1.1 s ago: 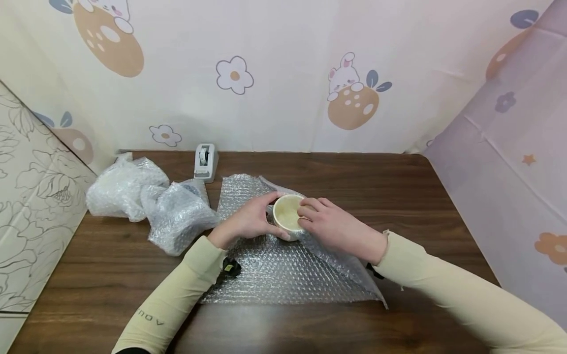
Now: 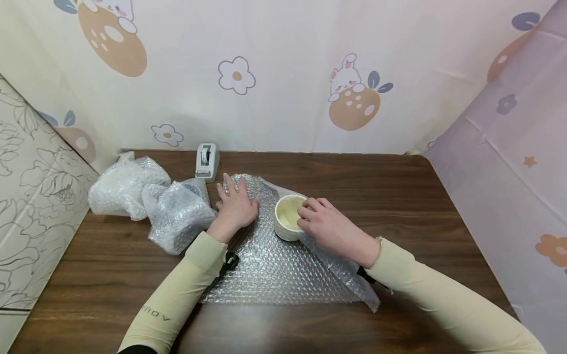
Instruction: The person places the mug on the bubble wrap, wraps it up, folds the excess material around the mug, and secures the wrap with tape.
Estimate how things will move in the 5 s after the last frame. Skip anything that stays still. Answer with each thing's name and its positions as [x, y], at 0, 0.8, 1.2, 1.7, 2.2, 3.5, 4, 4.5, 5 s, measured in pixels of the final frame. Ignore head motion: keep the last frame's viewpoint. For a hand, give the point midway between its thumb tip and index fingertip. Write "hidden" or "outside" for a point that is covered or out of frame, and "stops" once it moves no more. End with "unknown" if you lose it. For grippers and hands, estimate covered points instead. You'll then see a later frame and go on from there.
bubble wrap sheet: [285, 256] [284, 256] [285, 257] [289, 259] [290, 259] [288, 258] [287, 259] [293, 253] [303, 246]
left hand: [256, 186] [257, 187] [275, 193] [296, 214] [297, 223] [278, 227] [254, 251] [247, 257] [265, 223]

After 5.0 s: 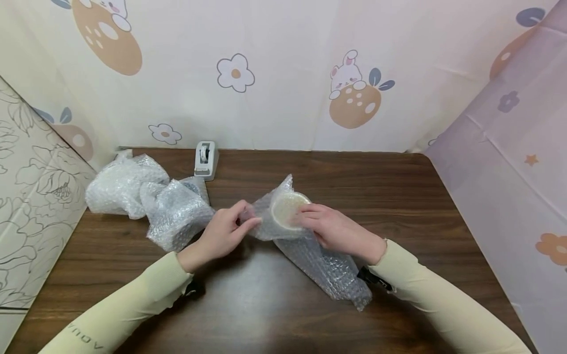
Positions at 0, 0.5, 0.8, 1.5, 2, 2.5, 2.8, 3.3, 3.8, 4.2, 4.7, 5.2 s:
bubble wrap sheet: [303, 245] [306, 244] [307, 245] [310, 249] [310, 249] [312, 249] [314, 250] [313, 246] [311, 245] [313, 244] [303, 237] [298, 232]
left hand: [265, 222] [279, 200] [288, 215] [299, 235] stops
right hand: [309, 225] [315, 226] [310, 226] [315, 223] [311, 225] [309, 226] [315, 227] [344, 254] [362, 291] [363, 282] [334, 249] [311, 213]

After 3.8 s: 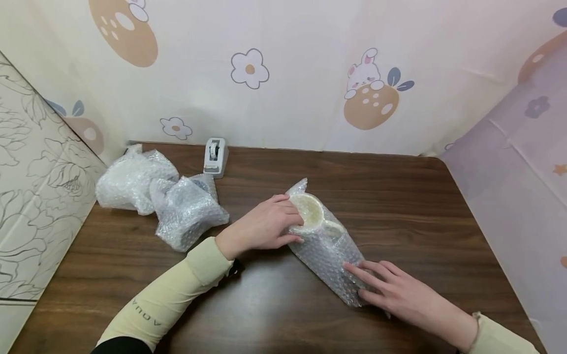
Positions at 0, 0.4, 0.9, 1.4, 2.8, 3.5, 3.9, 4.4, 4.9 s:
bubble wrap sheet: [322, 249] [325, 249] [315, 241] [310, 236] [313, 239] [316, 243] [315, 240] [310, 232] [309, 232]
right hand: [374, 299] [377, 291] [349, 255] [324, 217] [334, 240] [353, 288] [342, 265] [340, 228] [316, 222]

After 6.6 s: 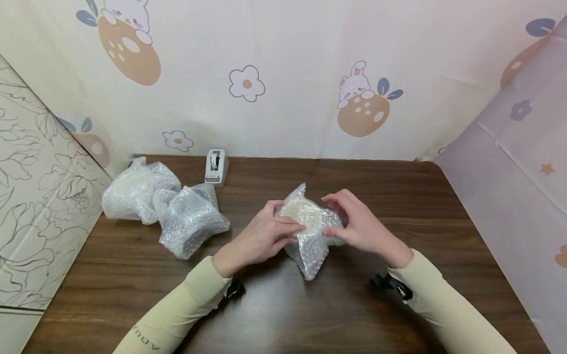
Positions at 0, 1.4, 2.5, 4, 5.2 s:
bubble wrap sheet: [307, 234] [306, 235] [296, 232] stops
white tape dispenser: [216, 166] [216, 166] [216, 166] [217, 167] [231, 168]
left hand: [309, 237] [310, 233] [257, 184] [222, 173] [245, 168]
right hand: [330, 216] [327, 214] [316, 215] stops

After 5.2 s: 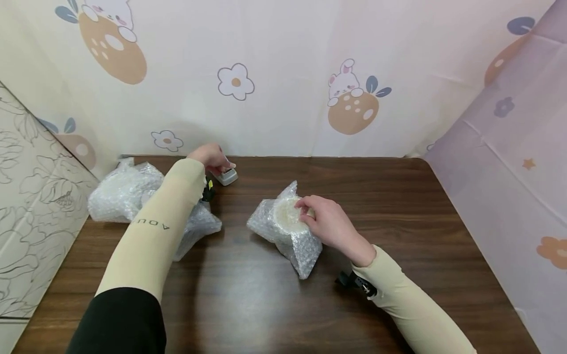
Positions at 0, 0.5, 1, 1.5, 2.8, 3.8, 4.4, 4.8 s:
white tape dispenser: [221, 168] [223, 168] [223, 168] [227, 167] [235, 166] stops
left hand: [236, 168] [236, 165] [228, 161] [233, 157] [241, 169] [241, 176] [237, 185] [237, 173]

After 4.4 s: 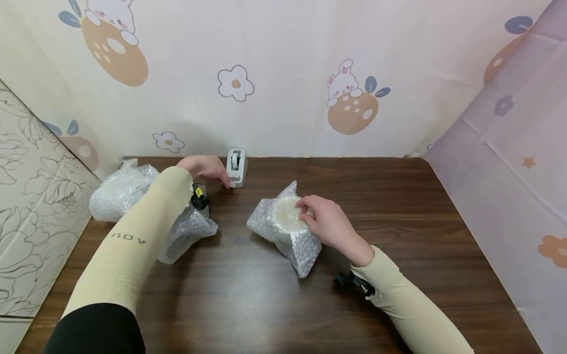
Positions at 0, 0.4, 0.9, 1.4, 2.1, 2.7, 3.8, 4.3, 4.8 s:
left hand: [237, 186] [238, 173] [235, 174] [230, 185] [238, 185] [232, 185] stops

